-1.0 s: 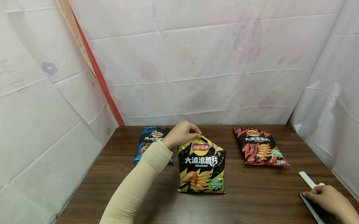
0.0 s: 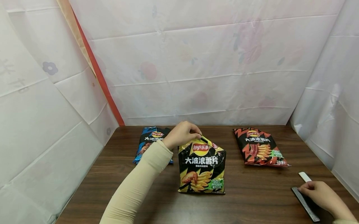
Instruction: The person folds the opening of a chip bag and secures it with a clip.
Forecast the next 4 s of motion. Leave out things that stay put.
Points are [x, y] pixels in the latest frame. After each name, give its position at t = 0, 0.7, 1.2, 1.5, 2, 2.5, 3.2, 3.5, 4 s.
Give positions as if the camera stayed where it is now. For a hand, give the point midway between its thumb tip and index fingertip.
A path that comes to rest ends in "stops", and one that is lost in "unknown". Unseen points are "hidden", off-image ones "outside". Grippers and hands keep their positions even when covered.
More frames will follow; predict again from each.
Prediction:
dark gray bag clip: hidden [306, 203] [306, 203] [305, 203] [304, 200] [299, 192] [289, 172] [283, 166] [265, 152]

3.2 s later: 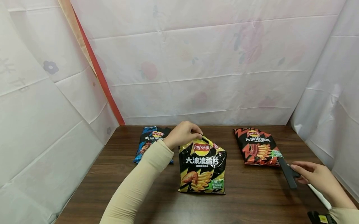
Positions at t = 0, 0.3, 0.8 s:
dark gray bag clip: [289, 172] [283, 166] [265, 152]
right hand: [289, 163] [282, 158] [264, 146]

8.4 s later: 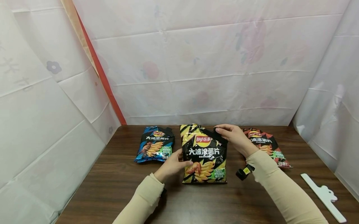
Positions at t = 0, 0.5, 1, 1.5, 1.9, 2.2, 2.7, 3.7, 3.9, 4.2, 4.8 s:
yellow and black chip bag: [204, 156] [205, 154] [205, 153] [204, 152] [204, 152] [205, 151] [204, 148] [203, 144] stops
dark gray bag clip: [214, 134] [215, 134] [215, 133] [215, 133] [215, 132] [215, 132] [214, 130] [212, 128] [211, 128] [211, 129] [211, 131]
left hand: [187, 156] [187, 156] [188, 156] [188, 155] [188, 154] [189, 152] [188, 149] [184, 143] stops
right hand: [211, 128] [213, 127] [214, 126] [218, 131] [218, 145] [219, 150] [218, 147] [215, 143] stops

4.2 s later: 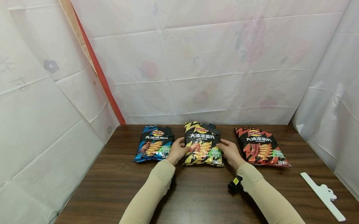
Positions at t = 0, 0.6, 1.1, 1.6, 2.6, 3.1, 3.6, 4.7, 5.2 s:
left hand: [183, 143] [183, 142] [183, 142] [184, 140] [207, 136] [223, 144] [234, 153] [245, 158] [245, 159]
right hand: [215, 142] [214, 142] [214, 142] [216, 140] [242, 127] [265, 130] [277, 136] unknown

